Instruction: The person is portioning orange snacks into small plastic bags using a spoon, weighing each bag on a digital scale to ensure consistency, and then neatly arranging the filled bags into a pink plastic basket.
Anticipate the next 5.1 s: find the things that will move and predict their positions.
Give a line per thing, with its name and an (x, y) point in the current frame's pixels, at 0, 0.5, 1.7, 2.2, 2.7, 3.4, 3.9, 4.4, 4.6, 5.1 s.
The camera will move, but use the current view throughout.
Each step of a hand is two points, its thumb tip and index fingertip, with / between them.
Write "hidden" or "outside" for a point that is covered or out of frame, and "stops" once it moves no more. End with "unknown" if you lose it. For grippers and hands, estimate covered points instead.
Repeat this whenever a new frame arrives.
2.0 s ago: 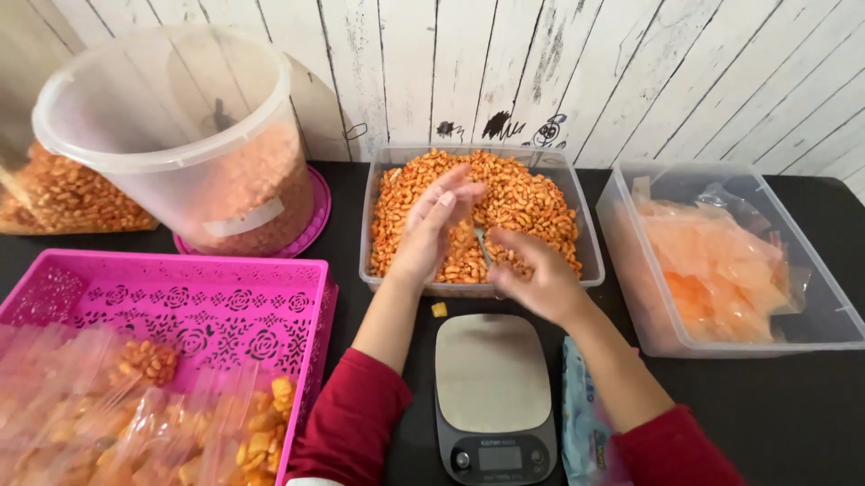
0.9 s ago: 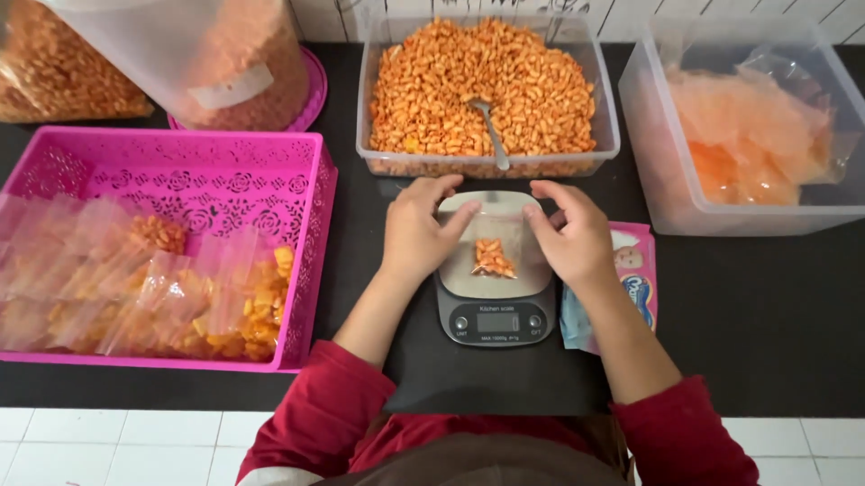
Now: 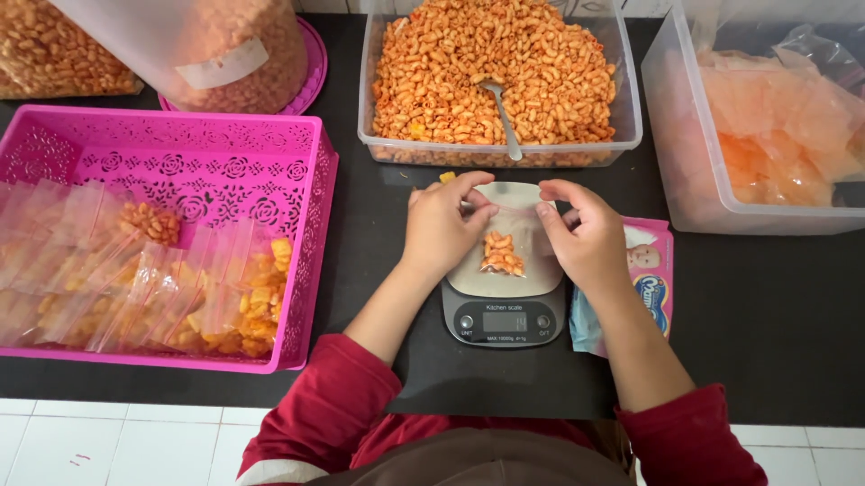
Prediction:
small clear snack bag: (503, 244) (491, 217) (154, 220) (160, 222) hidden hidden hidden hidden hidden hidden
small clear snack bag: hidden hidden hidden hidden hidden hidden hidden (828, 128) (817, 134) (815, 108)
left hand: (494, 213)/(492, 180) (495, 203)/(497, 194) (117, 223)/(118, 242) (127, 236)/(124, 253) (215, 132)/(174, 124) (787, 138)/(791, 122) (793, 146)/(790, 148) (840, 106)/(827, 112) (835, 100)/(820, 107) (842, 51)/(838, 53)
right hand: (544, 206)/(544, 185) (524, 196)/(520, 188) (145, 191)/(145, 193) (136, 183)/(123, 171) (276, 74)/(266, 57) outside outside outside (853, 124)/(847, 118) (804, 126)/(799, 140)

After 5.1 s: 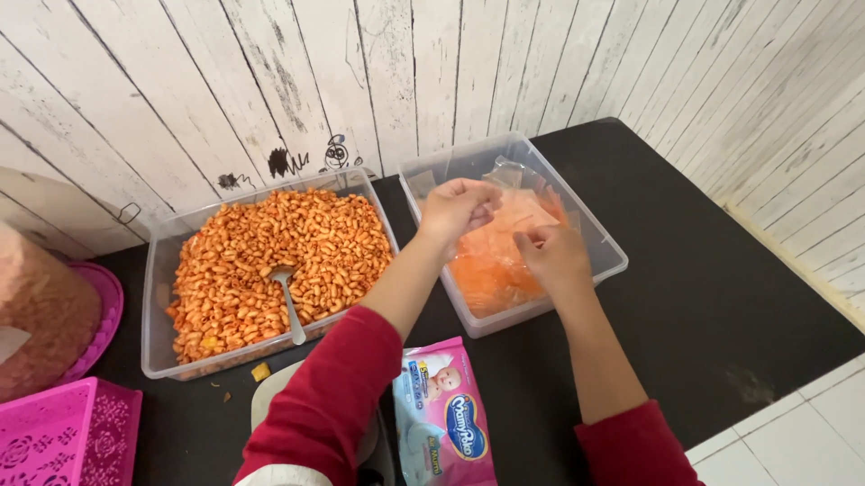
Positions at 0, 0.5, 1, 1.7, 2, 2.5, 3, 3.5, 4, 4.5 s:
small clear snack bag: (507, 223) (441, 193) (274, 258) (236, 264) (247, 267) (193, 255) (195, 258) (203, 256) (221, 258) (217, 263)
metal spoon: (289, 302) (289, 302) (289, 302) (289, 302) (289, 302) (292, 306) (281, 267) (300, 232) (325, 203) (258, 209)
left hand: (491, 191)/(493, 190) (415, 203)/(409, 199) (265, 255)/(264, 242) (266, 270)/(234, 247) (283, 285)/(243, 232) (220, 249)/(180, 234) (221, 249)/(177, 233) (234, 254)/(185, 232) (254, 262)/(204, 233) (253, 257)/(208, 232)
right hand: (511, 234)/(520, 239) (475, 211)/(488, 189) (279, 245)/(271, 238) (251, 259)/(238, 250) (260, 261)/(247, 256) (300, 317)/(291, 319) (290, 284)/(279, 273) (312, 216)/(300, 221) (347, 185)/(337, 189) (276, 185)/(273, 190)

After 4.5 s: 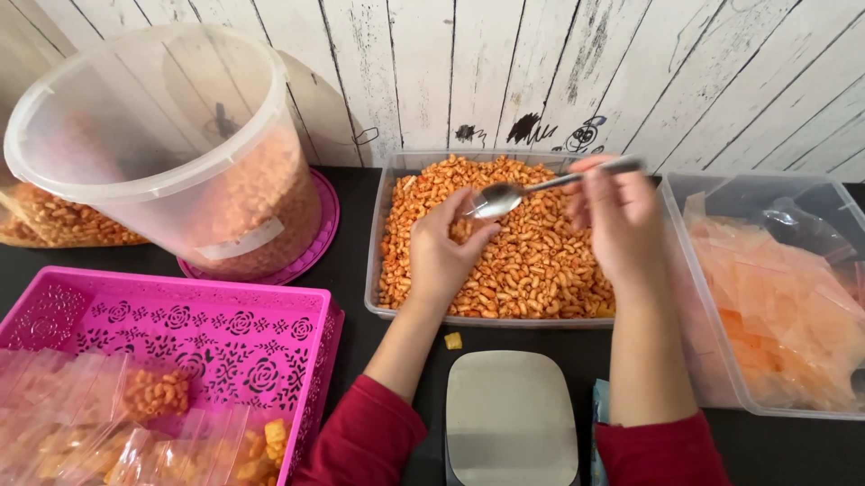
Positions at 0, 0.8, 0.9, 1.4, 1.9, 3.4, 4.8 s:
small clear snack bag: (468, 223) (473, 218) (475, 218) (470, 217) (472, 218) (473, 242) (512, 423)
metal spoon: (547, 185) (571, 199) (582, 189) (570, 193) (542, 218) (521, 292) (522, 285)
left hand: (505, 230)/(471, 189) (505, 232)/(468, 188) (509, 235)/(470, 188) (502, 229)/(466, 188) (502, 229)/(465, 187) (454, 208)/(491, 186) (484, 386)/(475, 359)
right hand: (596, 168)/(576, 170) (610, 185)/(596, 186) (629, 175)/(614, 176) (611, 176)/(593, 180) (570, 199)/(557, 202) (510, 345)/(516, 299) (559, 391)/(556, 369)

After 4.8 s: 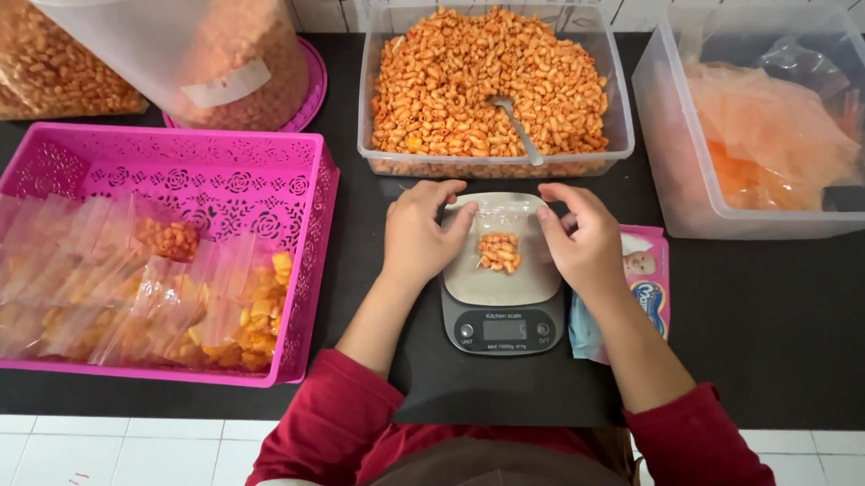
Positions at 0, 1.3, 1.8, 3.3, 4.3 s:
small clear snack bag: (499, 242) (274, 221) (189, 234) hidden hidden
left hand: (473, 209)/(464, 187) (229, 218)/(225, 211) (140, 243)/(141, 255) (720, 143)/(711, 124) (795, 153)/(778, 126)
right hand: (542, 208)/(540, 187) (274, 195)/(264, 190) (175, 221)/(177, 217) (822, 147)/(822, 140) outside

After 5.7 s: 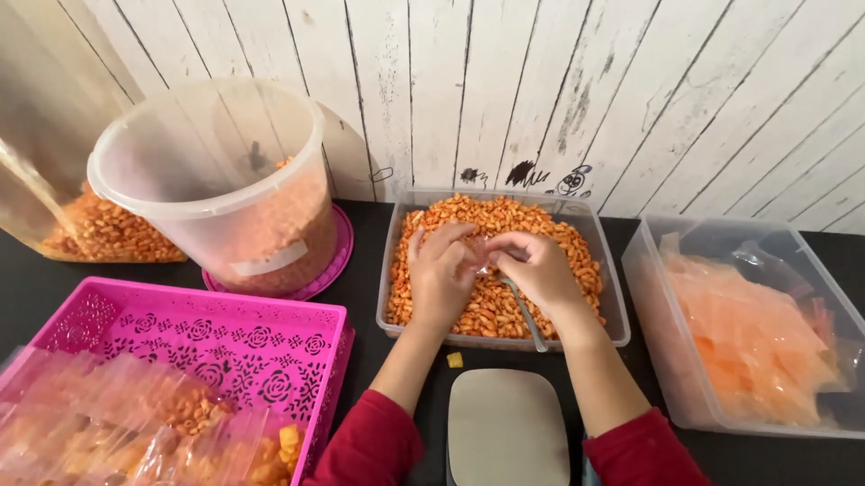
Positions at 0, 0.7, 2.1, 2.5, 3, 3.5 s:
metal spoon: (524, 312) (524, 312) (545, 247) (566, 231) (566, 220) (539, 250)
left hand: (480, 257)/(473, 263) (501, 288)/(493, 241) (496, 270)/(472, 236) (500, 276)/(474, 236) (499, 269)/(473, 236) (499, 269)/(472, 235)
right hand: (492, 258)/(485, 246) (502, 264)/(488, 255) (568, 229)/(555, 240) (598, 211)/(582, 221) (600, 206)/(585, 212) (561, 231)/(549, 241)

